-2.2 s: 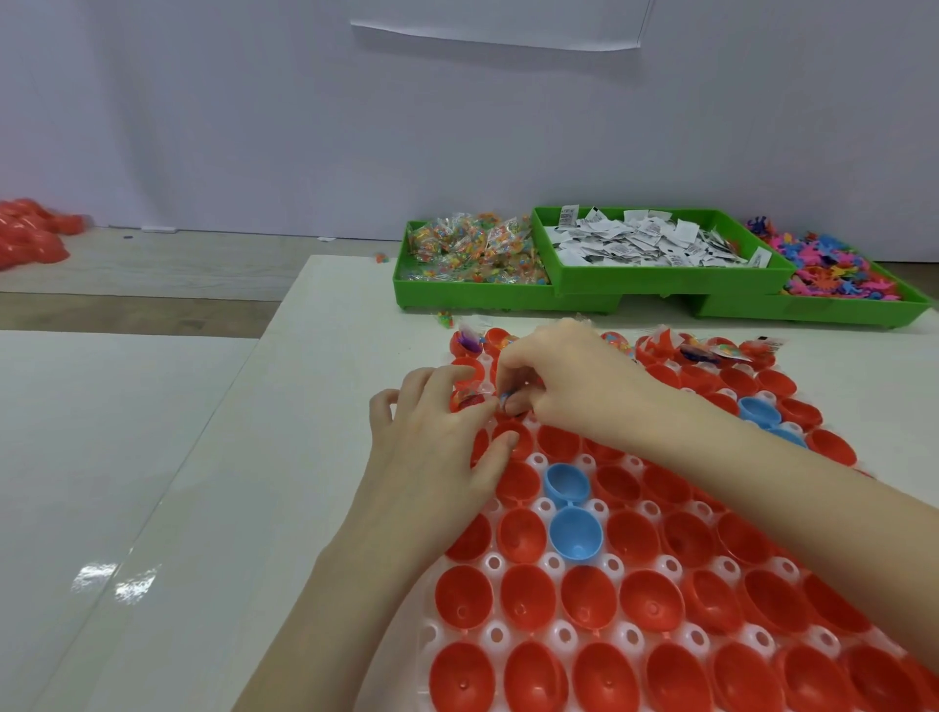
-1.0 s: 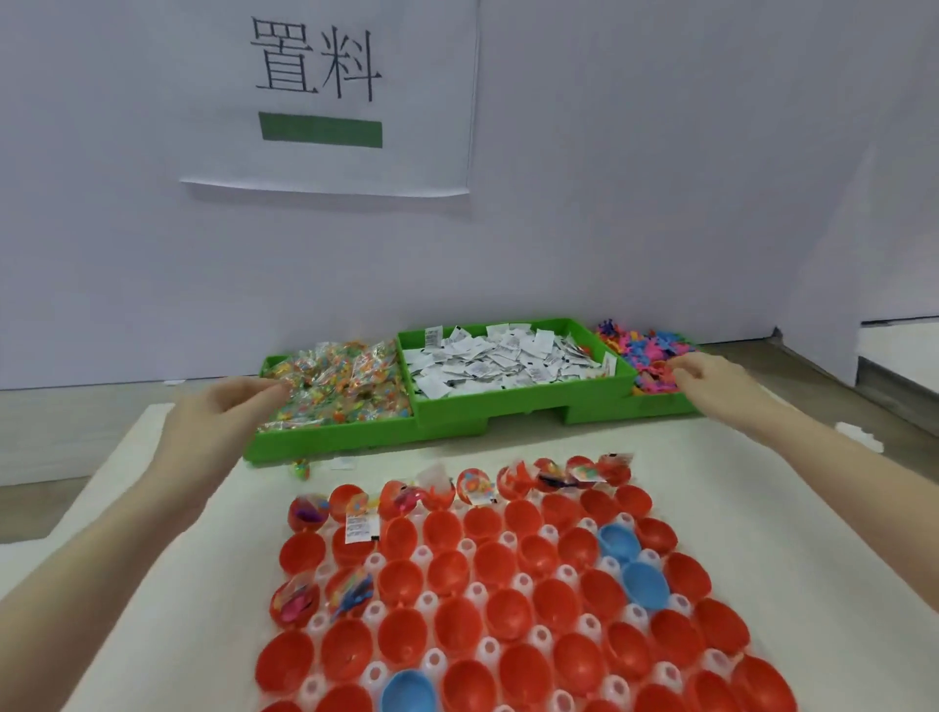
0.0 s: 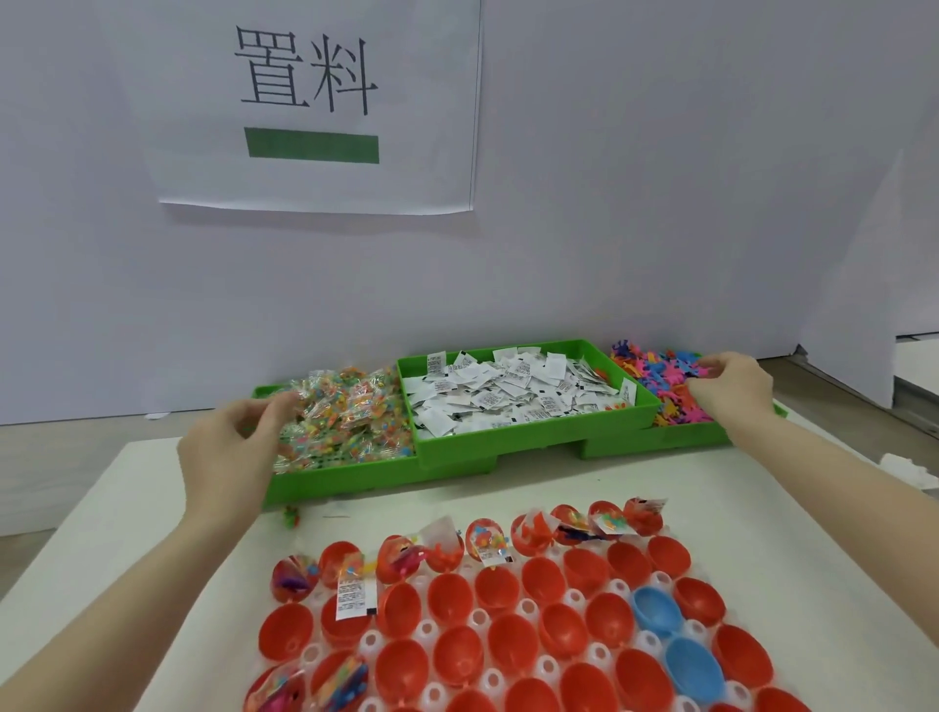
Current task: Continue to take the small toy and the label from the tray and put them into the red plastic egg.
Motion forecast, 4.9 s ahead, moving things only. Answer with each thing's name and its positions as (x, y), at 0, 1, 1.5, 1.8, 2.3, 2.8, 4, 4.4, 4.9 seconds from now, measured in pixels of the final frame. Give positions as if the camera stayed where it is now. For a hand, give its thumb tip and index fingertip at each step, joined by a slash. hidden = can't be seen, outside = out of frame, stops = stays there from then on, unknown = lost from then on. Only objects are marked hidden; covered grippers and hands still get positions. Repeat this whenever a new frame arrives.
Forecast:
orange plastic toy: hidden hidden hidden hidden (520, 484) (514, 508) (403, 575) (402, 625) (390, 628)
clear packet of colorful beads: (289, 401) (258, 489) (376, 516) (396, 521) (433, 531) (428, 532) (347, 586) (381, 647) hidden
white paper label: hidden (500, 363) (468, 426) (424, 511) (458, 544) (453, 543) (393, 570) (396, 639) (385, 650)
left hand: (292, 386)/(298, 409) (250, 457)/(281, 467) (382, 486)/(405, 509) (435, 501)/(484, 549) (468, 520)/(488, 528) (466, 520)/(481, 532) (415, 609)/(412, 532) (423, 697)/(404, 606) (395, 670)/(396, 618)
right hand: (697, 381)/(700, 359) (483, 360)/(500, 365) (401, 436)/(404, 434) (430, 570)/(423, 559) (497, 516)/(437, 433) (498, 568)/(502, 364) (401, 576)/(386, 586) (405, 629)/(399, 631) (389, 645)/(391, 639)

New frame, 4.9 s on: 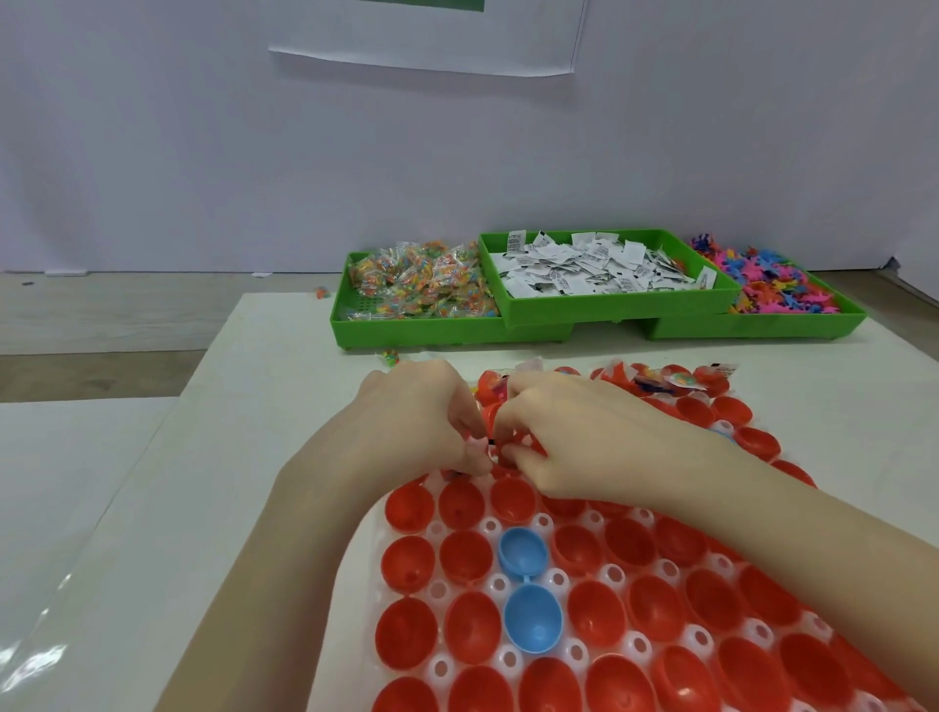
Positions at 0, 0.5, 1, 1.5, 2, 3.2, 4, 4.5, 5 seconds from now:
orange plastic toy: (491, 433) (508, 457) stops
pink plastic toy: hidden hidden hidden hidden hidden hidden (666, 206) (640, 237) (620, 260)
clear packet of colorful beads: hidden hidden hidden hidden (376, 279) (504, 297) (531, 315) (521, 325) (515, 339)
left hand: (501, 455)/(499, 424) (381, 266)/(387, 276) (429, 305)/(404, 305) (414, 303)/(375, 299) (388, 285)/(361, 309) (531, 308)/(527, 307) (529, 287)/(537, 301) (522, 298)/(529, 318) (516, 310)/(523, 326)
right hand: (498, 437)/(494, 439) (520, 401)/(520, 378) (751, 297)/(750, 300) (742, 299)/(745, 291) (760, 277)/(770, 278) (560, 289)/(595, 287) (586, 207)/(600, 244) (595, 249)/(639, 257) (590, 261)/(581, 257)

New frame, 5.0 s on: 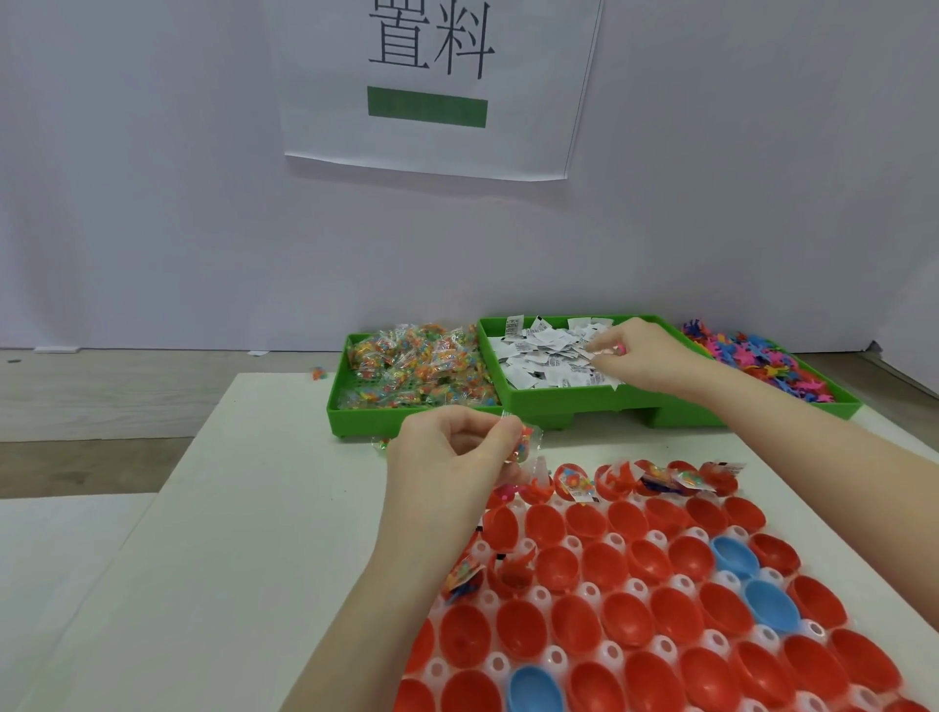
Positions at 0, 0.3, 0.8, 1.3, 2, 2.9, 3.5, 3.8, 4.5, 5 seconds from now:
pink plastic toy: (618, 349) (639, 314) hidden hidden hidden hidden (729, 453) (692, 421) (635, 420) (602, 378)
clear packet of colorful beads: (521, 443) (519, 440) (521, 439) (510, 437) (507, 437) (523, 415) hidden hidden hidden hidden
white paper label: hidden hidden hidden hidden hidden (559, 336) (605, 399) (601, 409) (599, 399) (551, 376)
left hand: (522, 413)/(529, 430) (520, 412)/(531, 430) (521, 414)/(529, 429) (504, 410)/(514, 425) (501, 408)/(508, 422) (519, 395)/(526, 400) (622, 409)/(616, 412) (618, 417)/(613, 422) (631, 417)/(620, 410) (593, 409)/(579, 390)
right hand: (589, 350)/(579, 343) (603, 297)/(587, 288) (586, 335)/(625, 329) (595, 338)/(566, 312) (529, 354)/(559, 347) (560, 333)/(565, 336) (687, 342)/(634, 372) (670, 385)/(629, 349) (663, 374)/(625, 290) (591, 376)/(534, 345)

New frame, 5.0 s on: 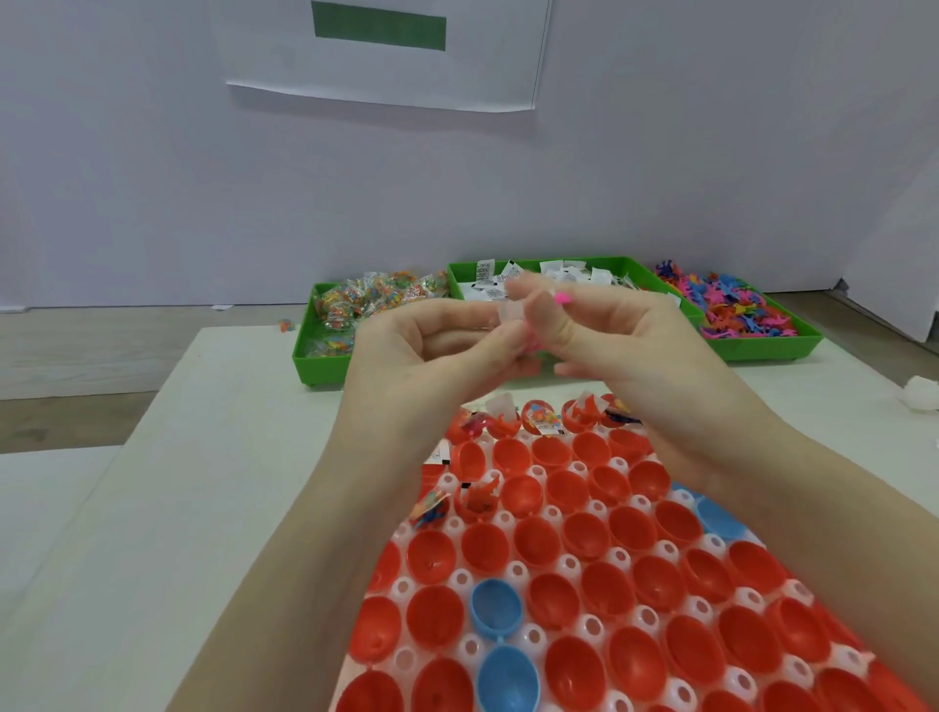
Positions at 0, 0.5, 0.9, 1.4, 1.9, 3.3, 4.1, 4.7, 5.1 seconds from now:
pink plastic toy: (555, 305) (538, 452) (530, 475) (519, 490) (538, 501) stops
white paper label: (512, 313) (524, 457) (512, 485) hidden hidden (531, 494) stops
clear packet of colorful beads: hidden hidden hidden hidden hidden (377, 333) (384, 339) (490, 358) hidden
white paper label: hidden hidden hidden hidden hidden hidden hidden (595, 250) (602, 348)
left hand: (542, 332)/(530, 316) (531, 464)/(523, 450) (515, 492)/(512, 472) (517, 477)/(516, 462) (535, 483)/(511, 447) (398, 299)/(388, 312) (394, 301)/(390, 285) (514, 327)/(519, 324) (609, 313)/(645, 313)
right hand: (538, 298)/(488, 275) (524, 452)/(510, 457) (513, 477)/(503, 481) (518, 498)/(501, 486) (543, 434)/(532, 403) (735, 300)/(708, 286) (580, 303)/(596, 306) (593, 250)/(620, 275) (589, 330)/(603, 349)

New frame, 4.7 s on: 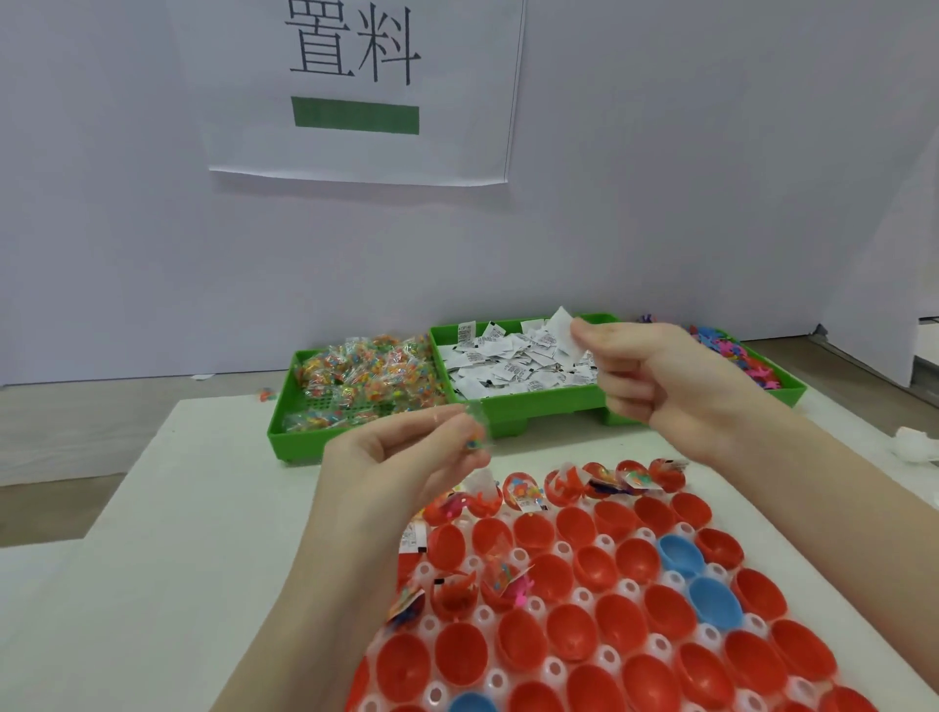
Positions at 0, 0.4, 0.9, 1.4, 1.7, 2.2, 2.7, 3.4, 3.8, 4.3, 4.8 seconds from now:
pink plastic toy: hidden (675, 428) (659, 423) (597, 477) (577, 470) (560, 480) (547, 567) (543, 574) (554, 579) stops
clear packet of colorful beads: (469, 430) hidden hidden hidden hidden hidden hidden hidden hidden (548, 584) (548, 584)
white paper label: (563, 330) (567, 451) (558, 443) (588, 468) (573, 476) (571, 474) (537, 569) hidden hidden hidden hidden
left hand: (481, 420)/(488, 412) (568, 422)/(607, 415) (556, 433)/(572, 414) (607, 467)/(613, 436) (569, 484)/(607, 440) (566, 480)/(583, 472) (560, 578)/(543, 547) (553, 565)/(547, 545) (537, 510)/(513, 513) (364, 395)/(337, 396) (358, 399)/(329, 407)
right hand: (563, 328)/(588, 358) (554, 428)/(569, 449) (639, 407)/(598, 408) (623, 509)/(598, 412) (598, 502)/(594, 367) (544, 492)/(541, 467) (535, 569)/(528, 570) (539, 576)/(534, 552) (538, 557)/(496, 518) (681, 383)/(701, 390) (706, 365)/(712, 367)

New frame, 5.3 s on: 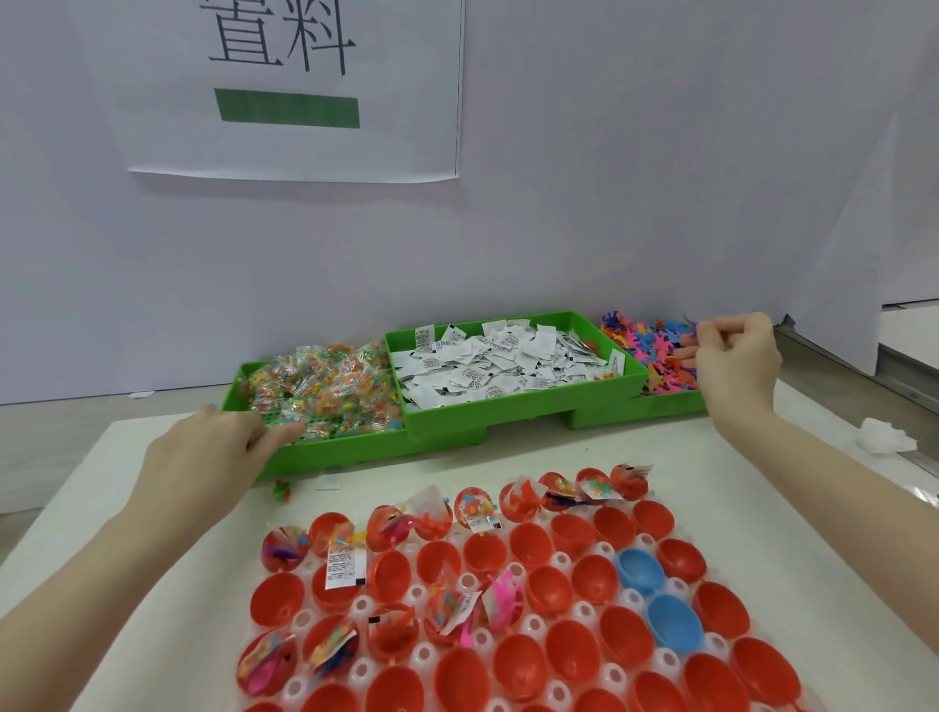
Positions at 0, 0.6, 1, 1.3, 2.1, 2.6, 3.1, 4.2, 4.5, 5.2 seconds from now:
purple plastic toy: hidden hidden hidden hidden (716, 530) (711, 514) (665, 496) (529, 532) (525, 504) (555, 560)
clear packet of colorful beads: hidden (259, 442) (306, 429) (372, 448) (513, 489) (513, 497) (558, 560) (484, 505) (495, 512) (540, 567)
white paper label: hidden hidden hidden hidden (550, 482) (540, 507) (580, 555) (509, 509) (517, 523) (549, 566)
left hand: (299, 415)/(246, 460) (251, 409)/(246, 380) (286, 400)/(275, 345) (389, 426)/(357, 409) (597, 544)/(571, 416) (556, 493)/(542, 475) (581, 527)/(617, 530) (523, 496)/(552, 458) (526, 502)/(564, 452) (565, 590)/(552, 532)
right hand: (708, 323)/(706, 326) (538, 344)/(572, 369) (503, 383)/(547, 377) (508, 367)/(533, 367) (541, 556)/(513, 483) (683, 451)/(573, 415) (603, 420)/(523, 443) (544, 556)/(501, 480) (525, 509)/(501, 458) (548, 551)/(543, 539)

